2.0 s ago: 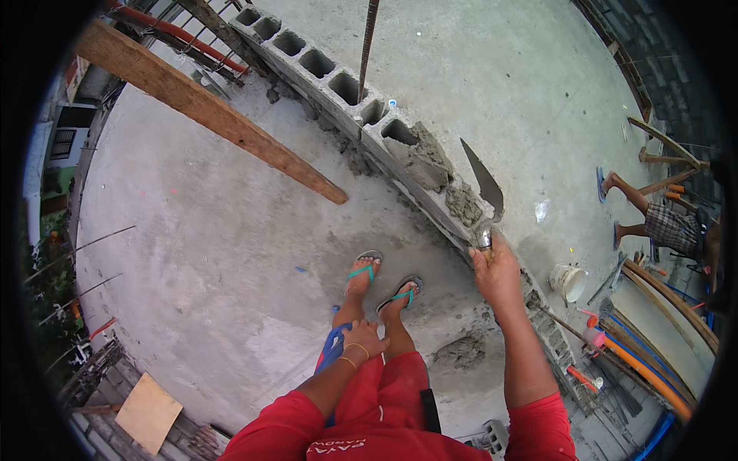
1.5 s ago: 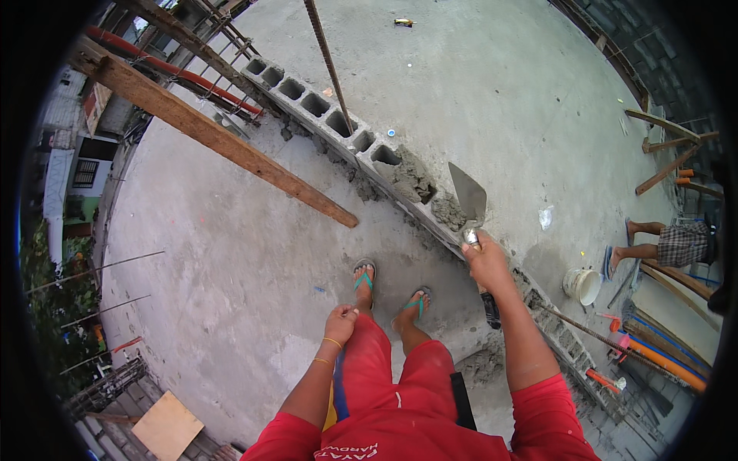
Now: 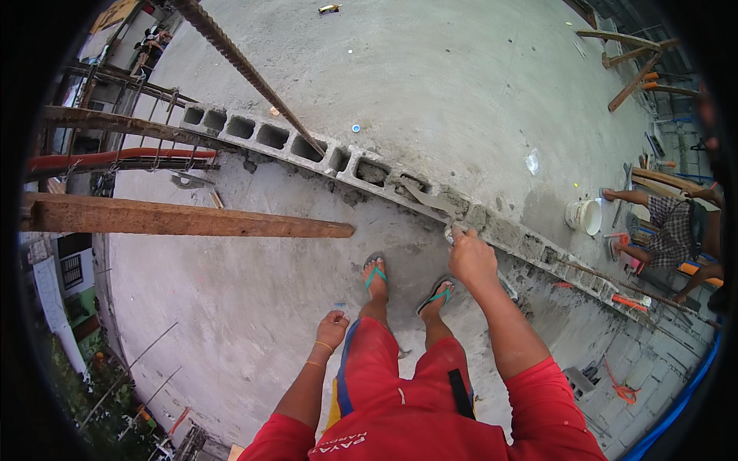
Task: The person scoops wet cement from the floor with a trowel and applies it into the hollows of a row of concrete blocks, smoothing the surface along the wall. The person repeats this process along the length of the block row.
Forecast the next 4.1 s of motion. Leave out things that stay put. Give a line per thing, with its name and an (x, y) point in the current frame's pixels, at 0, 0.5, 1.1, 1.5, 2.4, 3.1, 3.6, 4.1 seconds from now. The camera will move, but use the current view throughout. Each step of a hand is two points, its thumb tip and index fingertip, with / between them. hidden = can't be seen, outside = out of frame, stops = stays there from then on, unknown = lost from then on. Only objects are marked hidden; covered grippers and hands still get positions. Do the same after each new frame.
pointed steel trowel with wooden handle: (445, 217) (482, 312) (523, 348) (498, 338) (486, 343) (508, 332) (494, 340) (509, 342)
left hand: (347, 318)/(341, 314) (377, 325)/(368, 310) (379, 360)/(372, 345) (396, 363)/(389, 346) (394, 366)/(387, 348) (395, 364)/(386, 349) (399, 369)/(390, 353) (401, 368)/(391, 351)
right hand: (452, 250)/(455, 232) (478, 331)/(482, 327) (518, 351)/(518, 352) (493, 346)/(495, 344) (477, 346)/(478, 347) (503, 336)/(496, 340) (485, 343)/(484, 347) (501, 351)/(502, 350)

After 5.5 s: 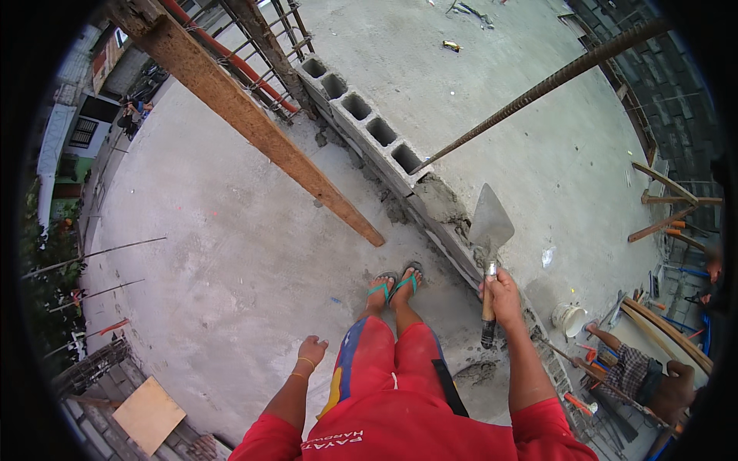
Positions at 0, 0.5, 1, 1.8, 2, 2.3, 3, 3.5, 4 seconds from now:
pointed steel trowel with wooden handle: (490, 256) (433, 233) (434, 223) (465, 285) (463, 275) (460, 267) (460, 242) (453, 230) (442, 238)
left hand: (327, 342)/(317, 338) (310, 328)/(306, 325) (270, 298)/(269, 298) (284, 286)/(283, 286) (293, 292)/(291, 290) (299, 296)/(296, 294) (310, 307)/(308, 306) (285, 306)/(284, 306) (281, 283)/(281, 283)
right hand: (488, 276)/(486, 273) (442, 232)/(423, 238) (443, 219)/(422, 226) (467, 287)/(460, 297) (465, 274)/(453, 282) (464, 266)/(452, 274) (463, 266)/(468, 252) (454, 256)/(459, 238) (432, 250)/(439, 243)

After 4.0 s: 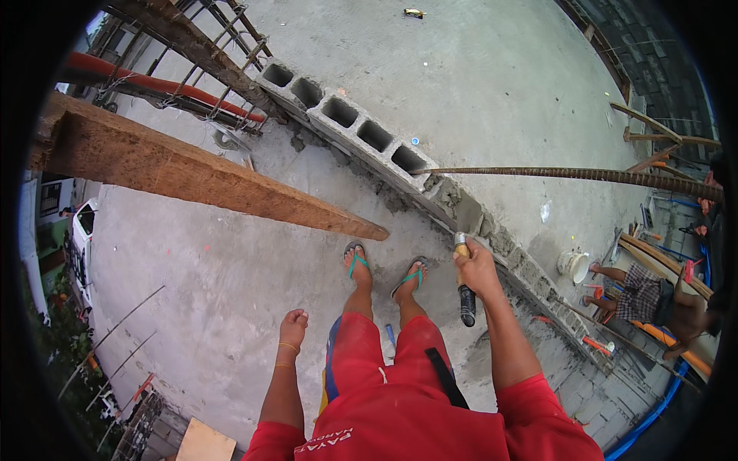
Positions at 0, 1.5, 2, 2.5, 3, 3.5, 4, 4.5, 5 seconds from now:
pointed steel trowel with wooden handle: (461, 239) (482, 265) (442, 220) (433, 175) (468, 221) (483, 365) (496, 374) (493, 341) (484, 346)
left hand: (305, 313)/(304, 310) (300, 310)/(297, 307) (306, 329)/(301, 326) (339, 305)/(331, 294) (334, 346)/(326, 341) (375, 329)/(368, 319) (402, 351)/(395, 333) (398, 377)/(393, 361) (396, 372)/(393, 356)
right hand: (454, 254)/(458, 242) (486, 270)/(475, 281) (447, 215)/(436, 227) (446, 199)/(453, 190) (463, 239)/(463, 240) (474, 376)/(479, 376) (491, 382)/(495, 380) (487, 351)/(488, 348) (482, 350)/(473, 355)

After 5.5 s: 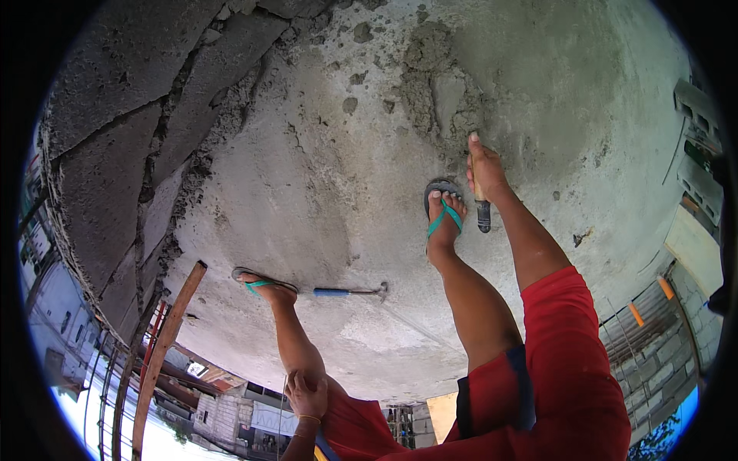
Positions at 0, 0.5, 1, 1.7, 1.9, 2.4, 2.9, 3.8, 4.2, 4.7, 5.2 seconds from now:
pointed steel trowel with wooden handle: (470, 136) (435, 222) outside (99, 399) (92, 391) (99, 367) (105, 328) (101, 338) (101, 338) (101, 332) (127, 341)
left hand: (322, 383)/(298, 370) (317, 380)/(297, 371) (130, 431)/(126, 421) unknown
right hand: (479, 142)/(476, 169) (433, 230)/(456, 259) outside (92, 405)/(119, 417) (89, 399)/(111, 409) (96, 371)/(108, 378) (107, 336)/(104, 325) (104, 351)/(101, 338) (106, 353)/(100, 338) (112, 349)/(105, 334) (138, 355)/(130, 341)

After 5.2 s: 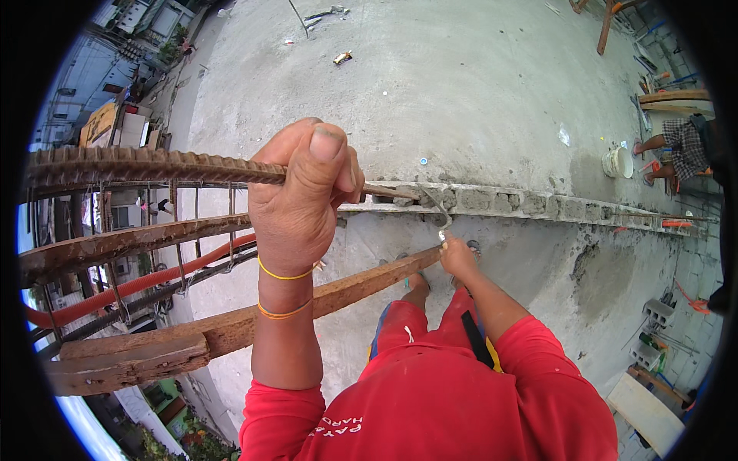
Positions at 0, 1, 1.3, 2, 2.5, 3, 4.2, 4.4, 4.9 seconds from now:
pointed steel trowel with wooden handle: (444, 228) (447, 214) (433, 223) (439, 215) (432, 216) (430, 267) (430, 236) (431, 233) (476, 248)
left hand: (321, 130)/(341, 175) (297, 127)/(330, 185) (263, 126)/(303, 177) (242, 126)/(284, 174) (256, 120)/(297, 171) (417, 85)/(414, 147) (338, 373)/(334, 372) (335, 375)/(336, 375) (350, 349)/(351, 348)
right hand: (443, 248)/(448, 232) (429, 229)/(436, 226) (426, 233)/(433, 229) (428, 222)/(434, 221) (421, 232)/(427, 228) (429, 285)/(431, 275) (425, 240)/(429, 243) (425, 236)/(429, 241) (476, 249)/(475, 255)

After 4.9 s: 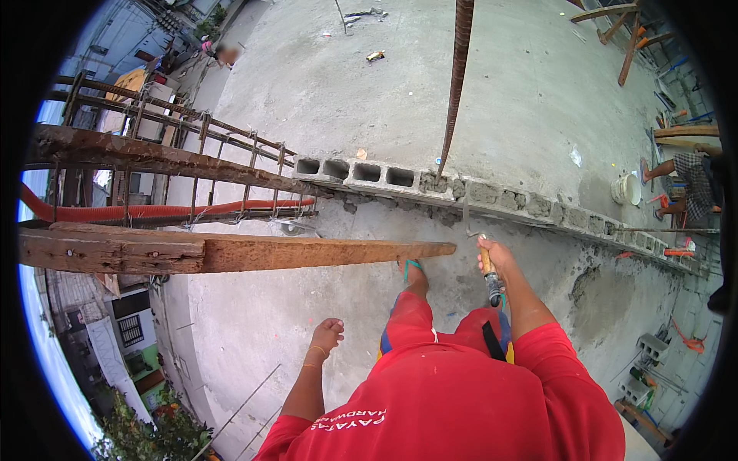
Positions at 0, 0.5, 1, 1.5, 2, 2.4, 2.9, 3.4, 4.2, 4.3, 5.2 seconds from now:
pointed steel trowel with wooden handle: (480, 239) (562, 338) (568, 394) (569, 359) (562, 300) (570, 292) (583, 285) (597, 277) (545, 291) (550, 293) (549, 284)
left hand: (341, 324)/(342, 324) (420, 329)/(412, 324) (499, 302)/(492, 298) (510, 312)/(504, 300) (503, 346)/(498, 325) (504, 345)/(496, 328) (523, 334)/(515, 320) (520, 338)/(514, 323) (509, 345)/(499, 332) stops
right hand: (479, 238)/(478, 246) (555, 344)/(558, 343) (560, 394)/(559, 397) (564, 357)/(564, 361) (556, 299)/(558, 302) (565, 292)/(563, 296) (579, 292)/(582, 291) (591, 286)/(593, 283) (541, 298)/(544, 298) (545, 298)/(548, 300) (551, 282)/(542, 289)

